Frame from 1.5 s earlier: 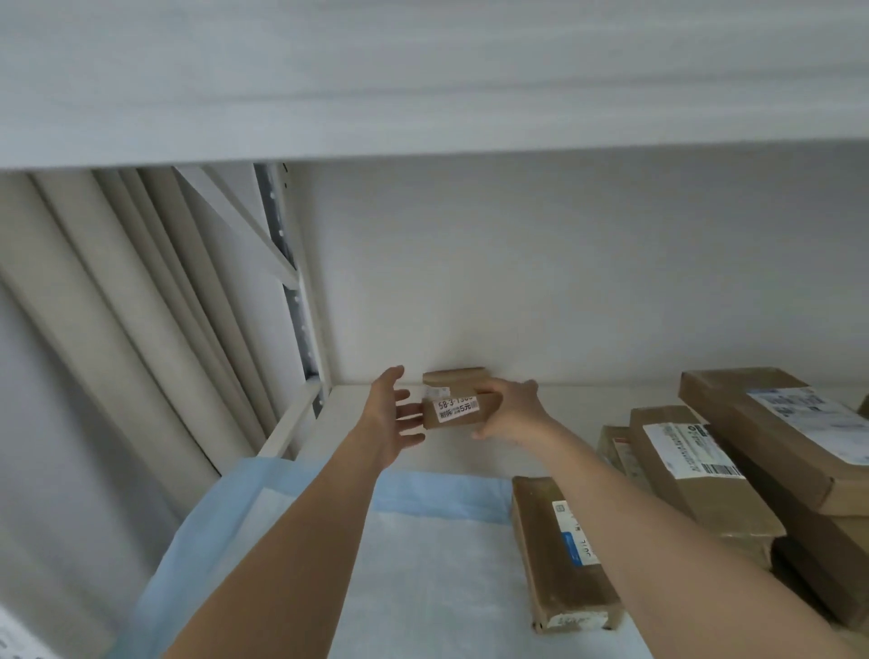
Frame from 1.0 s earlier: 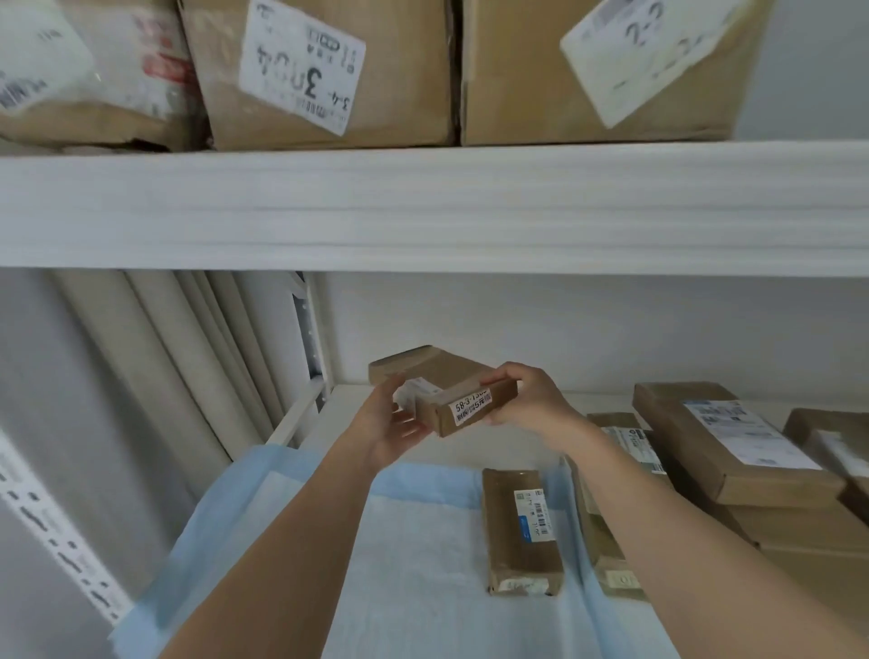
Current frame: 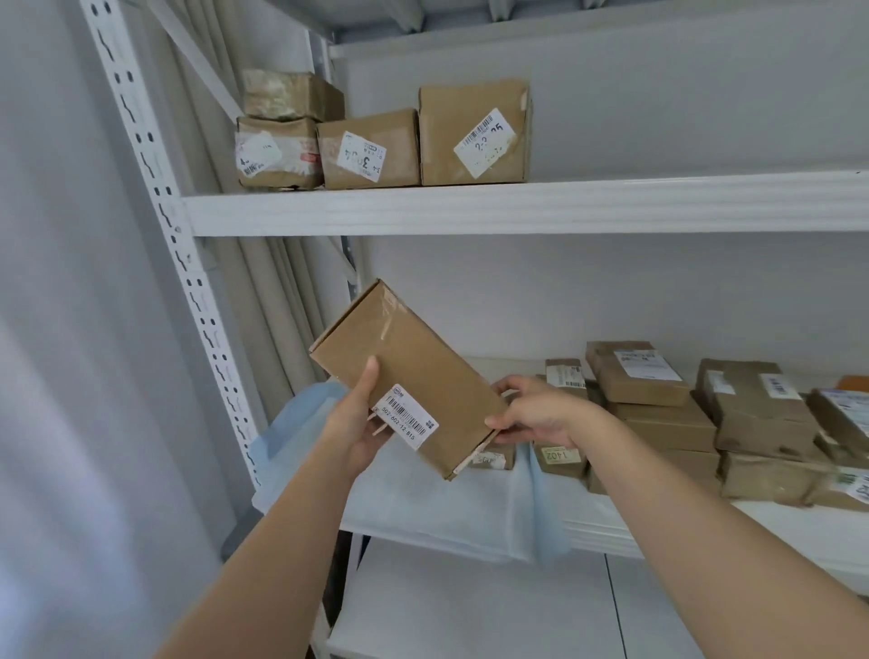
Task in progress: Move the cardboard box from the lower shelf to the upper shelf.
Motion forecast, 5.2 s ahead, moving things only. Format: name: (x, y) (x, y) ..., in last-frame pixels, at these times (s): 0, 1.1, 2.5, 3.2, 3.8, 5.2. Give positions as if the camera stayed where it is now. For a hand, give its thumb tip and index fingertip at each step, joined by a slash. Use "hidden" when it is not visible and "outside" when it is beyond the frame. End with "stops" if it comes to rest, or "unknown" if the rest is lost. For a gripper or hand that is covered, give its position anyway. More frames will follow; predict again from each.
flat cardboard box labelled 58-3: (410, 379) (620, 131) (597, 156) (592, 162) stops
small narrow cardboard box: (565, 378) (565, 378) (565, 378) (565, 378) (564, 393) (505, 381)
left hand: (381, 360)/(389, 379) (555, 244)/(543, 257) (549, 244)/(555, 177) (498, 311)/(514, 290) (476, 402)/(485, 398) (513, 353)/(525, 373)
right hand: (486, 427)/(484, 399) (716, 227)/(745, 182) (647, 166)/(651, 134) (655, 273)/(639, 248) (568, 382)/(560, 361) (550, 385)/(550, 378)

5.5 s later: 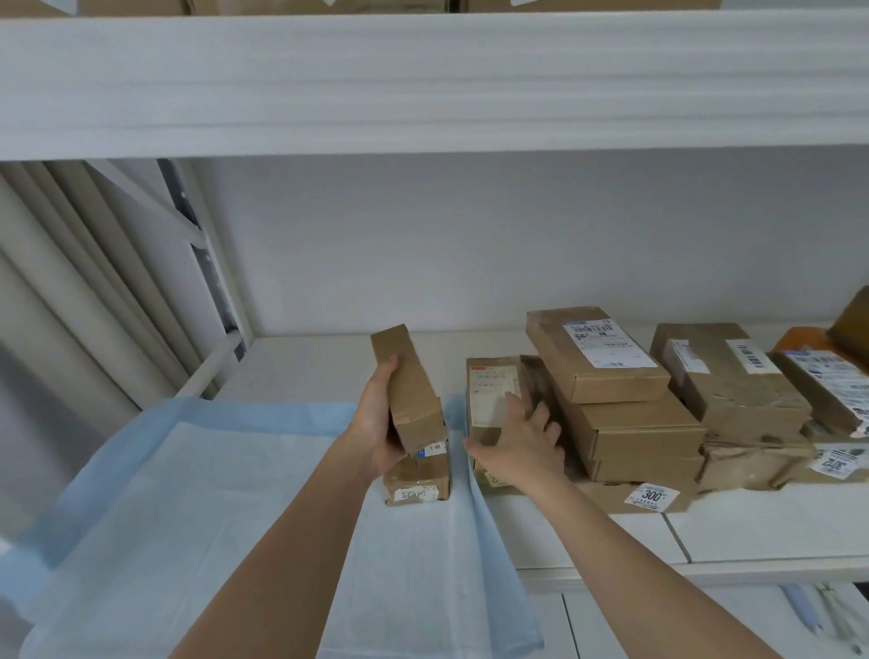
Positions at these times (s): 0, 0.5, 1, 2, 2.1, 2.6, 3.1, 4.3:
small narrow cardboard box: (409, 387) (378, 396) (359, 376) (474, 520) (496, 573) outside hidden hidden
taped cardboard box labelled 1402: (498, 419) (492, 392) (468, 358) (609, 459) (678, 490) outside hidden outside
left hand: (407, 359)/(428, 379) (347, 356)/(408, 387) (338, 358)/(373, 364) (429, 501)/(499, 472) (447, 546)/(534, 516) outside/(712, 610) unknown
right hand: (462, 440)/(508, 396) (467, 414)/(502, 376) (525, 361)/(487, 371) (707, 570)/(621, 511) (804, 626)/(688, 550) outside unknown

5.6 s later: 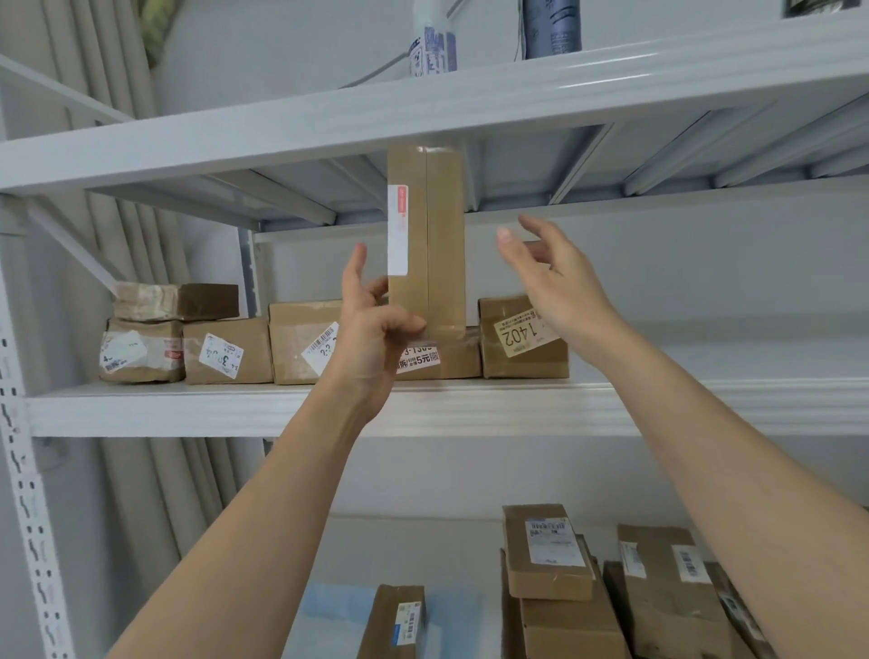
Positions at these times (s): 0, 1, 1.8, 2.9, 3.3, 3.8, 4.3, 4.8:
small narrow cardboard box: (426, 242) (492, 236) (505, 262) stops
left hand: (418, 326)/(382, 244) (452, 277)/(408, 237) (504, 300)/(509, 223) (507, 288)/(457, 257) (469, 418)/(488, 416) (476, 527)/(494, 532) (507, 545)/(504, 562) (521, 549)/(521, 569)
right hand: (501, 228)/(514, 213) (556, 278)/(558, 222) (570, 258)/(554, 237) (594, 282)/(585, 263) (598, 429)/(576, 431) (578, 520)/(562, 509) (573, 542)/(586, 572) (557, 547)/(564, 547)

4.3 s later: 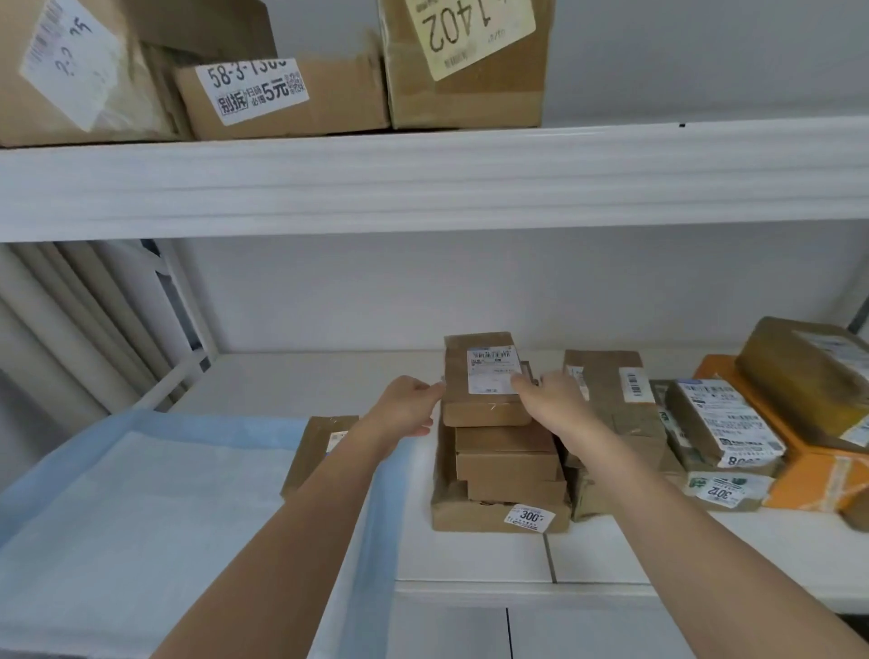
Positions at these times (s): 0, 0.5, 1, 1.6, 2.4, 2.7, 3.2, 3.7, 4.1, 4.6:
flat cardboard box with blue-white shipping label: (485, 378) (481, 376) (503, 333) (411, 366) (381, 420) (365, 411) (326, 459) outside hidden hidden
flat cardboard box labelled 12V4A: (505, 450) (505, 450) (505, 450) (502, 417) (476, 404) (464, 382) (472, 547) (448, 631) hidden hidden
left hand: (442, 378)/(439, 394) (459, 380)/(458, 399) (471, 354)/(476, 355) (395, 368)/(402, 376) (369, 414)/(372, 422) (356, 430)/(357, 430) (316, 552)/(300, 511) outside unknown
right hand: (517, 372)/(528, 399) (499, 377)/(507, 375) (525, 325)/(518, 330) (498, 415)/(512, 401) (481, 409)/(488, 393) (513, 440)/(505, 383) (571, 519)/(531, 468) outside/(544, 564) unknown

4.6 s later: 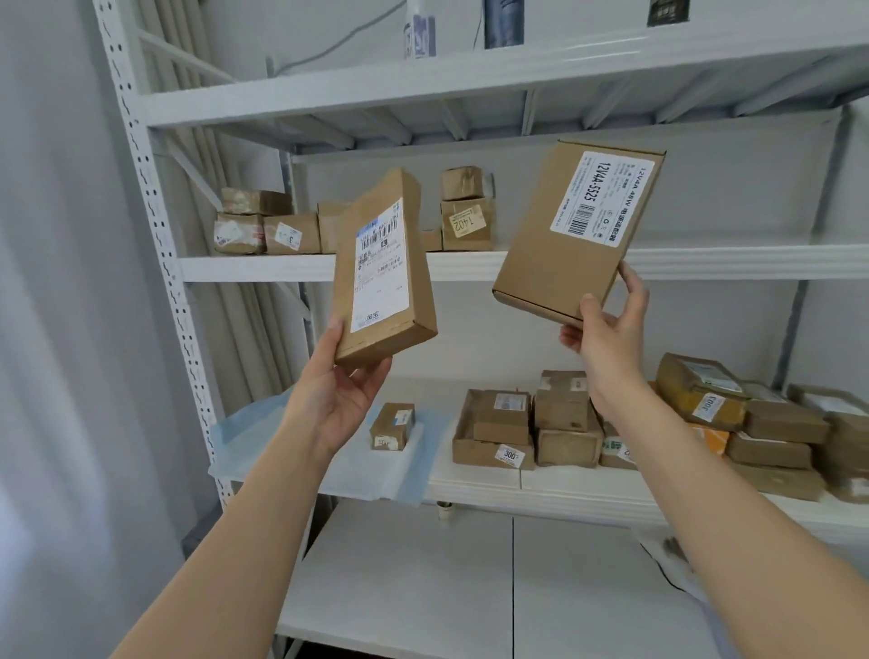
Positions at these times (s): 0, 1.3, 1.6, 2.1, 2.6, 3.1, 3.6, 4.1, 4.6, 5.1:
flat cardboard box with blue-white shipping label: (383, 269) (485, 173) (517, 164) (542, 193) (529, 211) stops
flat cardboard box labelled 12V4A: (580, 232) (530, 232) stops
left hand: (343, 320)/(362, 323) (466, 190)/(468, 192) (495, 183)/(488, 179) (526, 196)/(511, 200) (501, 218)/(495, 212) (500, 239)/(501, 240) (485, 289)/(484, 292) (492, 364)/(494, 365) (481, 398)/(482, 401) (482, 408)/(483, 413)
right hand: (587, 296)/(617, 266) (561, 208)/(560, 222) (577, 187)/(571, 203) (572, 183)/(567, 184) (561, 202)/(555, 194) (594, 198)/(574, 213) (567, 281)/(550, 292) (538, 355)/(528, 351) (505, 391)/(510, 394) (503, 402)/(510, 402)

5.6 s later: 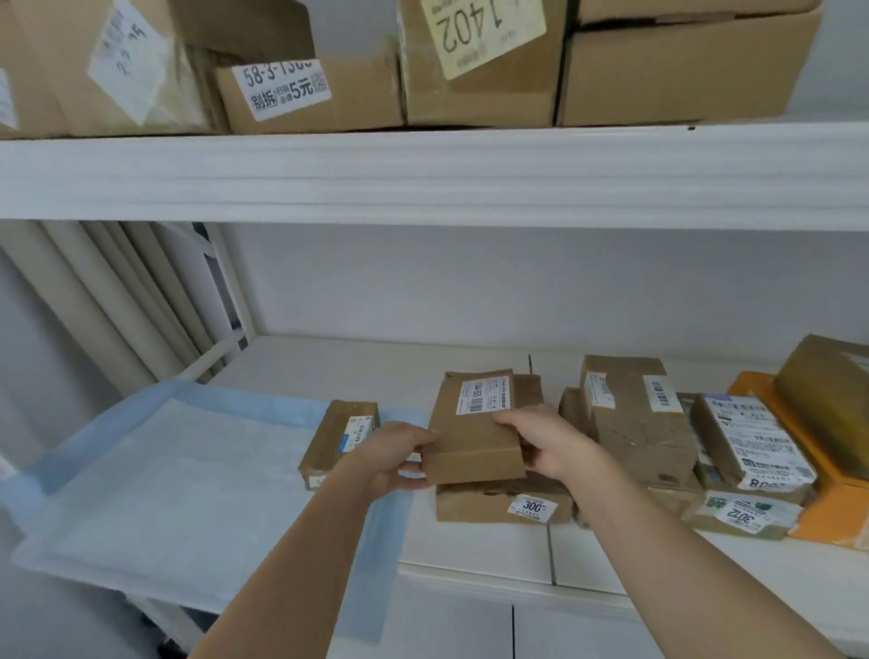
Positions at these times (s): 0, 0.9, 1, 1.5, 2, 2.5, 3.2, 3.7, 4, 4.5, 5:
flat cardboard box labelled 12V4A: (474, 427) (428, 378) (413, 387) (425, 423) (454, 444) (439, 435) (406, 398) (410, 386) (430, 396) (451, 440) outside
wide cardboard box labelled 300: (502, 496) (502, 496) (495, 454) (498, 448) (502, 450) (486, 450) (491, 423) (494, 402) (499, 418) (541, 462) (486, 591)
left hand: (439, 434)/(440, 440) (409, 375)/(398, 385) (397, 380)/(392, 390) (400, 407)/(404, 420) (420, 421)/(434, 438) (406, 410)/(422, 427) (372, 385)/(390, 398) (391, 379)/(399, 391) (413, 399)/(422, 400) (433, 449)/(435, 438) outside/(290, 635)
right hand: (488, 420)/(496, 411) (489, 407)/(497, 410) (487, 449)/(502, 442) (485, 476)/(532, 461) (521, 468)/(524, 473) (498, 447)/(512, 465) (527, 431)/(544, 426) (531, 406)/(534, 406) (524, 425)/(526, 416) (572, 445)/(570, 451) (545, 576)/(548, 497)

